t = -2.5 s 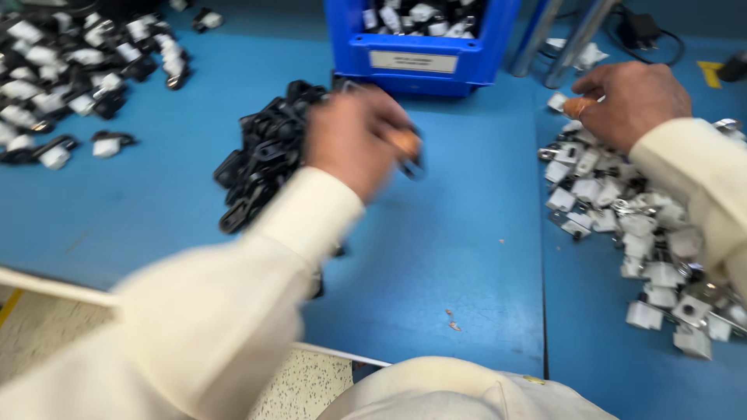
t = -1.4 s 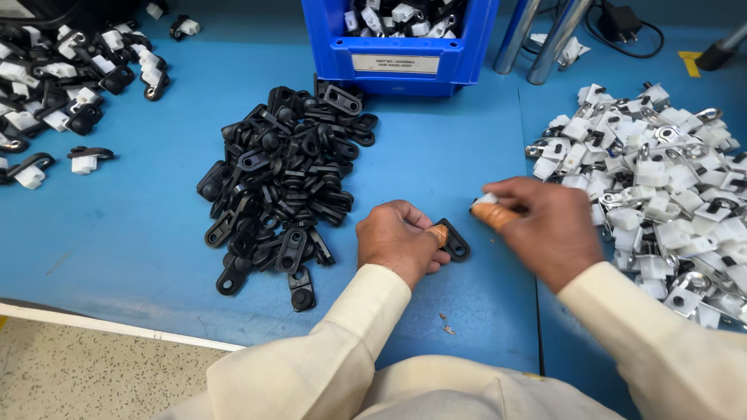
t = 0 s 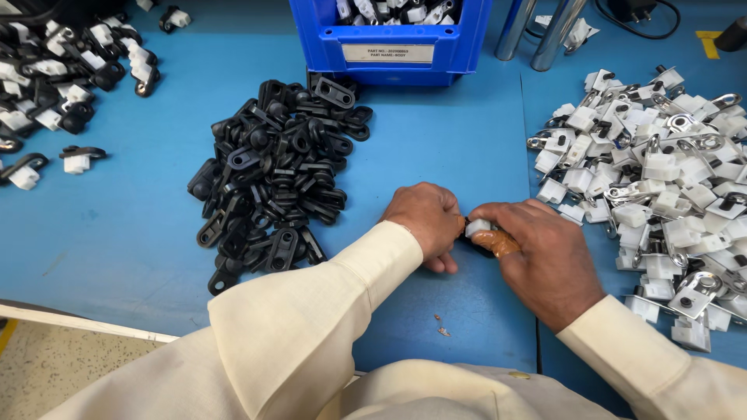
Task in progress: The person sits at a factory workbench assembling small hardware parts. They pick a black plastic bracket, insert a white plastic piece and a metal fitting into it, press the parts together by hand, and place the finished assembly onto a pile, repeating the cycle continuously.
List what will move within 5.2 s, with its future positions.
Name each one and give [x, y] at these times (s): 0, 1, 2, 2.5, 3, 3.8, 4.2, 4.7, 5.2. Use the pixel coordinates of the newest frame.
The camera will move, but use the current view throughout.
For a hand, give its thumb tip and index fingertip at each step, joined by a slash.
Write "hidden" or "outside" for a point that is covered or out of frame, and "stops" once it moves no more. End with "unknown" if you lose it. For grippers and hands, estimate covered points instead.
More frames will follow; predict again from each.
black oblong plastic bracket: [469, 237] [475, 235] [468, 228] [469, 237] [458, 233] [457, 226] [464, 220] [473, 210] [477, 224]
white plastic piece with metal fitting: [477, 229] [480, 215] [478, 216] [474, 229] [458, 223] [455, 217] [463, 211] [470, 205] [478, 217]
left hand: [455, 218]/[459, 233] [459, 240]/[457, 241] [458, 239]/[452, 232] [468, 245]/[466, 214] [446, 249]/[448, 214] [462, 236]/[451, 204] [456, 240]/[456, 198] [476, 227]/[466, 196] [480, 227]/[464, 210]
right hand: [497, 238]/[477, 213] [487, 221]/[477, 207] [477, 219]/[477, 222] [479, 217]/[480, 225] [489, 198]/[485, 223] [486, 236]/[477, 217] [488, 231]/[481, 232] [501, 222]/[491, 216] [507, 222]/[496, 228]

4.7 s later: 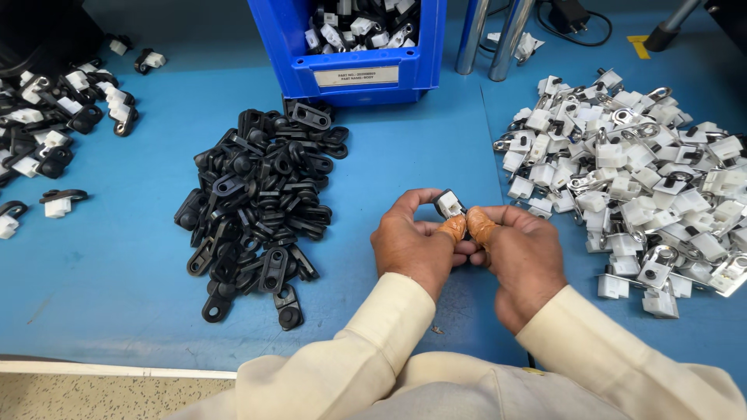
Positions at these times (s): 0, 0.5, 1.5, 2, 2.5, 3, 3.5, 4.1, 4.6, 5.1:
black oblong plastic bracket: [453, 211] [458, 224] [472, 224] [479, 224] [484, 220] [478, 219] [480, 220] [473, 224] [473, 229] [474, 232]
white plastic piece with metal fitting: [449, 207] [458, 217] [473, 223] [481, 223] [485, 220] [478, 221] [479, 222] [475, 228] [477, 232] [476, 235]
left hand: [457, 226]/[445, 198] [461, 226]/[445, 213] [462, 236]/[466, 231] [467, 237]/[472, 231] [468, 237]/[477, 228] [469, 231]/[472, 233] [471, 230]/[474, 233] [469, 249]/[467, 228] [468, 250]/[463, 231] [475, 249]/[464, 228]
right hand: [480, 220]/[471, 216] [485, 219]/[476, 226] [501, 205]/[494, 225] [509, 221]/[491, 218] [511, 234]/[494, 225] [492, 231]/[483, 229] [492, 236]/[484, 232] [503, 225]/[491, 218] [517, 211]/[495, 223] [505, 209]/[490, 225]

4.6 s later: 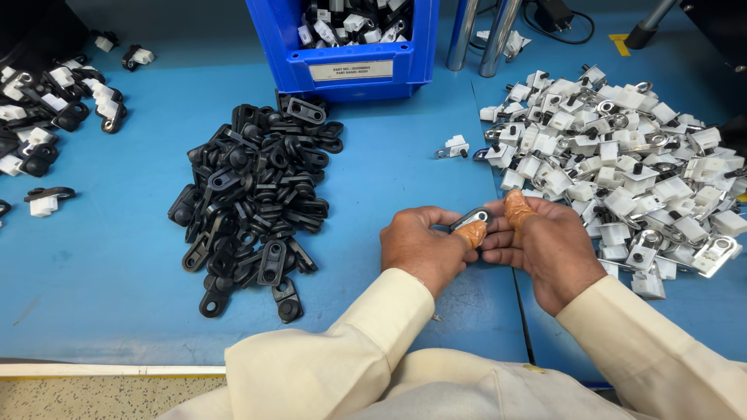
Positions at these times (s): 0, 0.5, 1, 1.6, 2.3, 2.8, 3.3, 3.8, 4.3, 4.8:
black oblong plastic bracket: [469, 219] [470, 222] [445, 212] hidden hidden hidden hidden hidden hidden hidden
white plastic piece with metal fitting: [473, 222] [472, 225] [451, 209] hidden hidden hidden hidden hidden hidden hidden
black oblong plastic bracket: [306, 111] [306, 111] [306, 111] [306, 111] [306, 111] [307, 107] [308, 114] [400, 184] [452, 224] [452, 223]
white plastic piece with metal fitting: hidden hidden hidden hidden hidden [464, 173] [459, 212] [461, 192] [460, 207] [458, 204]
left hand: [465, 239]/[459, 222] [472, 238]/[460, 219] [435, 225]/[434, 205] [404, 248]/[403, 239] [396, 241]/[395, 240] [292, 106]/[275, 100] [285, 112]/[285, 111] [388, 183]/[378, 174] [440, 221]/[427, 221] [424, 218]/[428, 219]
right hand: [511, 200]/[490, 213] [499, 199]/[485, 216] [470, 199]/[465, 208] [436, 7]/[429, 19] unknown

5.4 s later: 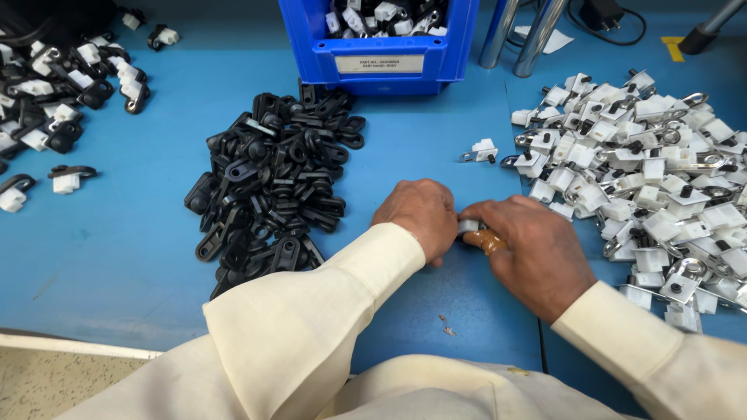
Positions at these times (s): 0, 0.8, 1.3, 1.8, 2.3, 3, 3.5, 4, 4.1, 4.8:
white plastic piece with metal fitting: [469, 226] [467, 217] [465, 229] [463, 214] [466, 210] [464, 208] [467, 211] [462, 212] [462, 208] [468, 227]
left hand: [446, 216]/[451, 228] [441, 234]/[439, 247] [437, 229]/[447, 237] [450, 233]/[447, 234] [453, 232]/[454, 234] [441, 233]/[455, 225] [465, 239]/[452, 246] [445, 225]/[455, 227] [446, 222]/[456, 226] [450, 247]/[460, 241]
right hand: [481, 238]/[467, 215] [480, 227]/[468, 204] [477, 234]/[460, 215] [469, 225]/[463, 200] [487, 222]/[461, 200] [468, 216]/[460, 197] [476, 216]/[455, 202] [470, 217]/[455, 199] [469, 213]/[455, 195] [480, 215]/[468, 214]

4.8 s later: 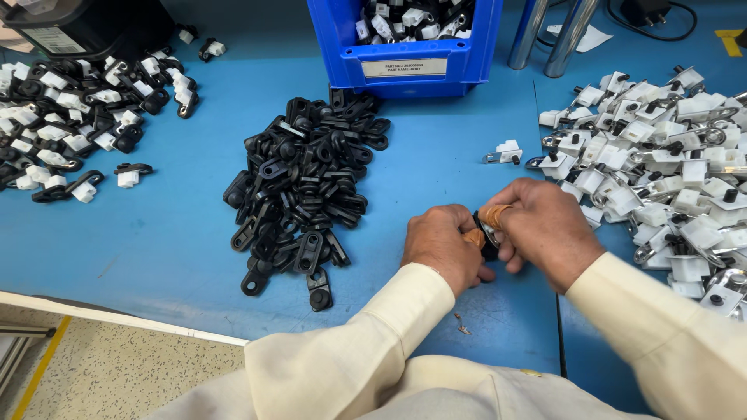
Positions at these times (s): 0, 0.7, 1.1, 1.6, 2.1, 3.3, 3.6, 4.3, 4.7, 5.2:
black oblong plastic bracket: [486, 236] [466, 226] [481, 221] [482, 225] [466, 219] [479, 206] [483, 207] [481, 206] [484, 208] [492, 224]
white plastic piece with metal fitting: [490, 228] [468, 216] [481, 212] [479, 216] [465, 214] [476, 203] [482, 204] [475, 202] [477, 205] [494, 223]
left hand: [471, 247]/[481, 241] [463, 236]/[456, 226] [485, 235]/[476, 203] [479, 236]/[470, 202] [468, 237]/[462, 207] [486, 218]/[474, 192] [489, 225]/[477, 191] [486, 219]/[471, 192] [492, 218]/[473, 196] [486, 221]/[484, 214]
right hand: [503, 216]/[490, 216] [510, 194]/[498, 214] [502, 213]/[498, 229] [509, 227]/[492, 221] [497, 229]/[487, 226] [516, 213]/[500, 217] [507, 216]/[499, 219] [523, 208]/[501, 215] [519, 206]/[505, 215] [519, 222]/[509, 219]

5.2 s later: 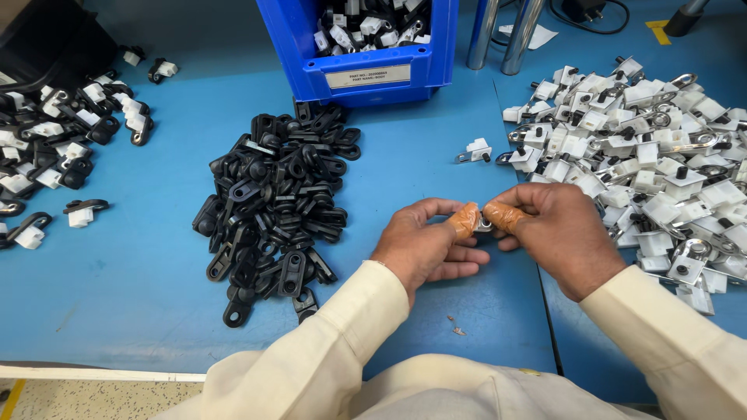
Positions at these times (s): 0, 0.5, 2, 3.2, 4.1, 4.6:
black oblong plastic bracket: [472, 220] [480, 221] [480, 209] [487, 224] [467, 232] [467, 232]
white plastic piece with metal fitting: [474, 219] [479, 224] [480, 209] [490, 221] [466, 228] [465, 228]
left hand: [466, 219]/[463, 212] [482, 233]/[473, 219] [464, 224]/[474, 218] [482, 246]/[471, 204] [454, 244]/[457, 221] [460, 245]/[458, 225]
right hand: [497, 216]/[486, 214] [506, 198]/[499, 209] [499, 217]/[493, 217] [507, 210]/[498, 214] [489, 217]/[483, 217] [486, 217]/[483, 217]

